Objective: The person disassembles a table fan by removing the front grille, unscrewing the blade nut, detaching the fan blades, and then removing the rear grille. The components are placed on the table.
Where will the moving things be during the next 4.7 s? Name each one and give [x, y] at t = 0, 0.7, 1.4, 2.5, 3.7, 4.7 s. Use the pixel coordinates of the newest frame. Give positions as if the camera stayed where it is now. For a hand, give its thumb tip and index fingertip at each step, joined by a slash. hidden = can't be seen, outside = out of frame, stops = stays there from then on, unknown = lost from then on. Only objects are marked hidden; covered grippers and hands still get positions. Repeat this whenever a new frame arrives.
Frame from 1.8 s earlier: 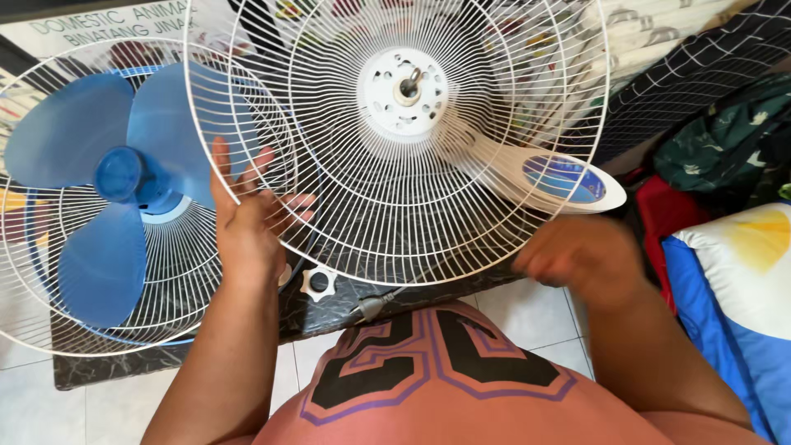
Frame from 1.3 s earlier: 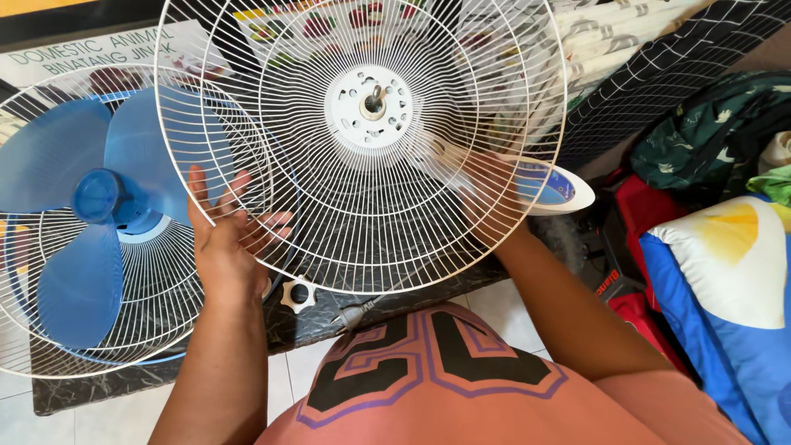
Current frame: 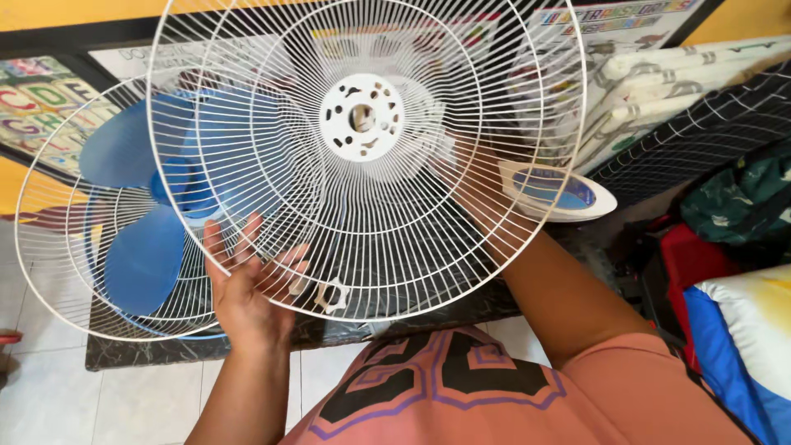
white wire rear fan grille with perforated hub: [361, 117] [255, 138] [174, 165] [226, 183] [185, 178] [185, 172]
left hand: [253, 263]/[210, 221] [168, 301]/[120, 268] [96, 322]/[46, 310] [95, 260]/[81, 231] [209, 338]/[117, 312] [206, 322]/[139, 290]
right hand: [436, 171]/[440, 146] [477, 147]/[472, 128] [347, 168]/[356, 127] [380, 217]/[391, 203] [308, 309]/[305, 281] [309, 322]/[291, 298]

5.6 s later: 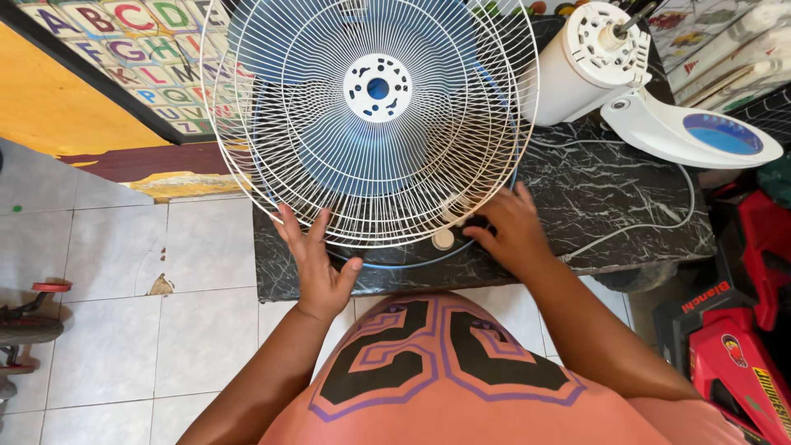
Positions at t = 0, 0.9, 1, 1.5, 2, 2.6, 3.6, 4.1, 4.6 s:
white wire rear fan grille with perforated hub: [377, 88] [408, 105] [414, 105] [414, 104] [389, 109] [425, 124] [491, 92] [489, 81] [546, 85]
white star-shaped plastic lock nut: [456, 209] [503, 203] stops
left hand: [361, 259]/[325, 211] [306, 196]/[265, 161] [315, 196]/[267, 158] [320, 217]/[271, 171] [318, 256]/[258, 231] [321, 238]/[314, 203] [382, 222]/[383, 182] [385, 226]/[385, 184] [376, 182]/[393, 144]
right hand: [468, 231]/[474, 215] [517, 192]/[535, 163] [522, 194]/[543, 164] [522, 189]/[540, 152] [522, 173]/[537, 128] [569, 188]/[582, 142] [593, 102]/[659, 29] [577, 101]/[611, 31] [593, 126]/[622, 68]

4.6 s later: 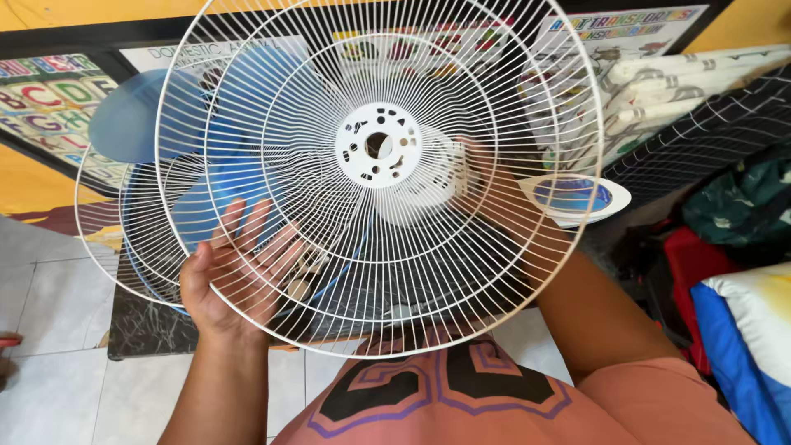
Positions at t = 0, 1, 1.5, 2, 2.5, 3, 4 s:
white wire rear fan grille with perforated hub: [378, 146] [423, 161] [411, 155] [415, 166] [414, 166] [413, 170] [402, 160]
left hand: [202, 243]/[241, 203] [228, 176]/[275, 159] [212, 193]/[213, 133] [225, 207]/[201, 143] [215, 200]/[206, 140] [229, 214]/[211, 152] [188, 329]/[183, 299]
right hand: [458, 173]/[479, 121] [632, 175]/[608, 140] [574, 201]/[587, 157] [571, 229]/[586, 182] [575, 240]/[594, 199] [549, 246]/[562, 204] [247, 375]/[228, 347]

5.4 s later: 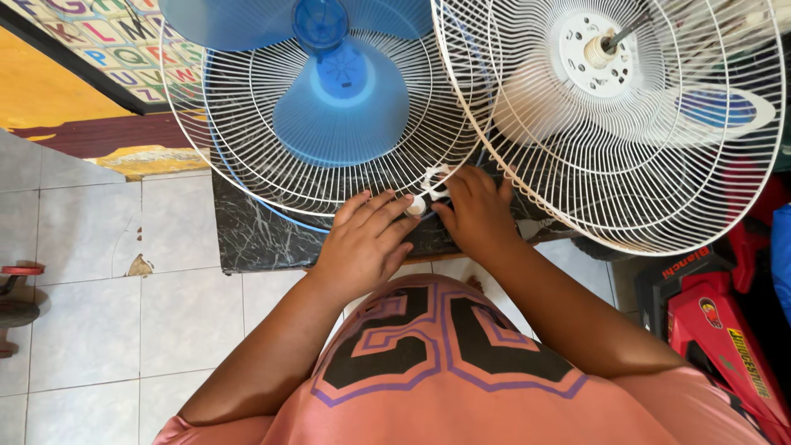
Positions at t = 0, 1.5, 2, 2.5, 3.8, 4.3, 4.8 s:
white wire rear fan grille with perforated hub: [595, 53] [595, 53] [576, 77] [582, 84] [595, 85] stops
white star-shaped plastic lock nut: [436, 182] [609, 229] [626, 69] [585, 74] [590, 81] [599, 82] [598, 81]
left hand: [407, 247]/[415, 219] [557, 209]/[551, 166] [508, 172]/[415, 97] [518, 187]/[422, 106] [546, 168]/[557, 139] stops
right hand: [436, 210]/[446, 181] [651, 268]/[661, 211] [670, 99]/[696, 15] [614, 98]/[611, 31] [604, 96]/[638, 60] [641, 103]/[615, 49] [639, 93]/[647, 49]

